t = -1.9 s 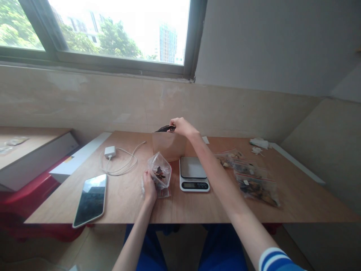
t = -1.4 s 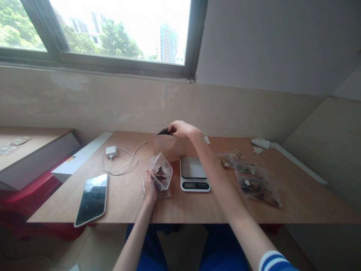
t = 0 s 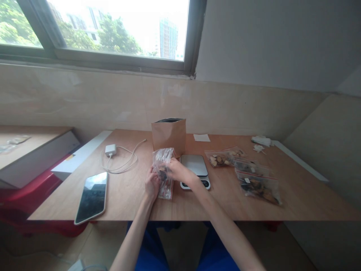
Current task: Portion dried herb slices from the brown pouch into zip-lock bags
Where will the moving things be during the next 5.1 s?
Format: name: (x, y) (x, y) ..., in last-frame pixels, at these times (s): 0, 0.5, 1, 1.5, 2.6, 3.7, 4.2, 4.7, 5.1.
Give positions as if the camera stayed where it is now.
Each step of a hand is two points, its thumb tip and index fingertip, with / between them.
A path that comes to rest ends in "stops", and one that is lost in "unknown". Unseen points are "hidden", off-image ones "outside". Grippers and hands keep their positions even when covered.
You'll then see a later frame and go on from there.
handful of dark herb slices: (162, 173) (164, 166) (165, 167) (170, 154) (165, 115) (168, 125) (168, 124) hidden hidden
right hand: (166, 171)/(158, 169) (165, 163)/(162, 162) (162, 167)/(159, 162) (167, 157)/(168, 154) (166, 117)/(162, 114) (165, 124)/(161, 123) (167, 124)/(164, 121) (169, 151)/(165, 155) (165, 169)/(165, 166)

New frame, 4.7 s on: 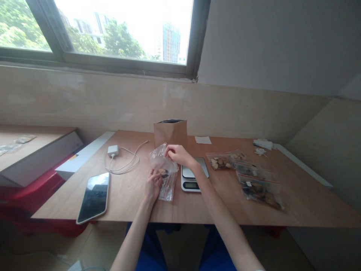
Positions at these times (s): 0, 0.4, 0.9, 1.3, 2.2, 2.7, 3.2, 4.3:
clear zip-lock bag: (162, 162) (164, 163) (164, 162) (163, 160) (163, 162) (165, 164) (181, 167) (158, 176)
small pinch of herb slices: hidden hidden (170, 165) (170, 158) (170, 121) hidden hidden hidden
left hand: (161, 174)/(158, 164) (163, 175)/(159, 165) (163, 171)/(160, 165) (164, 170)/(163, 165) (163, 170)/(163, 170) (161, 172)/(163, 174) (175, 178)/(176, 175) (148, 166)/(150, 173)
right hand: (171, 153)/(166, 157) (166, 171)/(167, 167) (166, 170)/(164, 166) (172, 159)/(167, 157) (173, 120)/(168, 119) (186, 138)/(179, 132) (188, 161)/(185, 162) (212, 165)/(209, 161)

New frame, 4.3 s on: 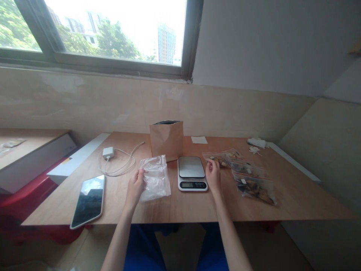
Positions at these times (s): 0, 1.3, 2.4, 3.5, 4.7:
clear zip-lock bag: (155, 177) (148, 180) stops
zip-lock bag with pale herb slices: (219, 160) (212, 183) (185, 185) (194, 184) (171, 170)
left hand: (144, 167)/(146, 174) (169, 175)/(170, 172) (186, 181)/(185, 188) (175, 180)/(175, 193) (157, 167)/(168, 168)
right hand: (208, 164)/(205, 161) (229, 176)/(228, 175) (186, 186)/(183, 187) (214, 180)/(212, 184) (164, 169)/(163, 166)

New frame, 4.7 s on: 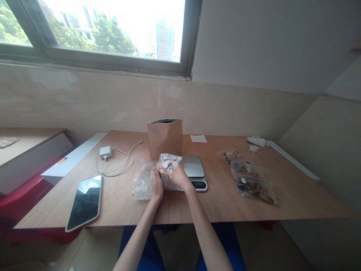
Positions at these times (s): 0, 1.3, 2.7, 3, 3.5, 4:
zip-lock bag with pale herb slices: (169, 170) (164, 170) (165, 171) (159, 170) stops
handful of tan herb slices: hidden hidden (167, 166) (165, 165) (168, 149) (165, 110)
left hand: (155, 167)/(166, 168) (150, 168)/(162, 167) (156, 168)/(161, 166) (149, 168)/(155, 166) (146, 169)/(153, 165) (146, 170)/(152, 165)
right hand: (162, 169)/(161, 166) (164, 169)/(162, 166) (160, 167)/(160, 162) (158, 167)/(159, 164) (163, 150)/(164, 148) (164, 110)/(163, 110)

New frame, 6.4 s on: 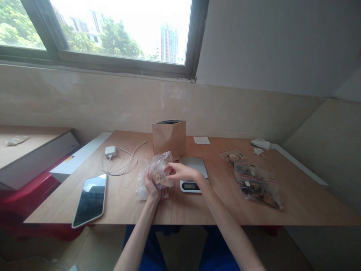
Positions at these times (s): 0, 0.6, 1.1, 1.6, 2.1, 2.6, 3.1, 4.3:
zip-lock bag with pale herb slices: (161, 170) (167, 165) (166, 166) (169, 164) (170, 166) (168, 164) (169, 166) (161, 164)
handful of tan herb slices: (161, 179) (167, 172) (168, 168) (170, 166) (170, 168) (171, 161) (171, 163) (171, 111)
left hand: (149, 169)/(156, 169) (165, 172)/(164, 165) (165, 171)/(163, 164) (165, 171)/(161, 166) (168, 172)/(165, 164) (167, 170)/(165, 165) (167, 172)/(167, 170) (156, 169)/(158, 165)
right hand: (168, 180)/(164, 176) (167, 172)/(167, 172) (166, 175)/(162, 171) (165, 170)/(164, 170) (166, 173)/(163, 174) (171, 162)/(167, 160) (169, 164)/(167, 163) (167, 104)/(168, 110)

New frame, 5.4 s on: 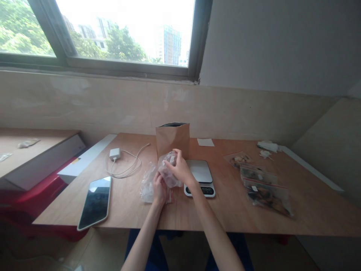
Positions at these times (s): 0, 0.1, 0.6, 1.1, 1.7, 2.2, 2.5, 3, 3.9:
zip-lock bag with pale herb slices: (169, 169) (174, 174) (201, 199) (201, 203) (183, 194) (164, 179) (162, 181) stops
zip-lock bag with dark herb slices: (269, 199) (269, 199) (269, 199) (269, 199) (269, 199) (269, 199) (269, 199) (270, 199) (204, 188)
left hand: (165, 173)/(166, 170) (167, 174)/(169, 170) (155, 171)/(156, 166) (192, 186)/(196, 193) (169, 175)/(171, 184) (152, 164)/(155, 171) (155, 168)/(149, 163) (168, 183)/(167, 177) unknown
right hand: (166, 160)/(171, 150) (177, 163)/(177, 159) (219, 179)/(206, 178) (220, 182)/(208, 182) (189, 201)/(187, 198) (240, 195)/(241, 191) (253, 203)/(252, 200) (253, 201)/(252, 202) (209, 200)/(206, 197)

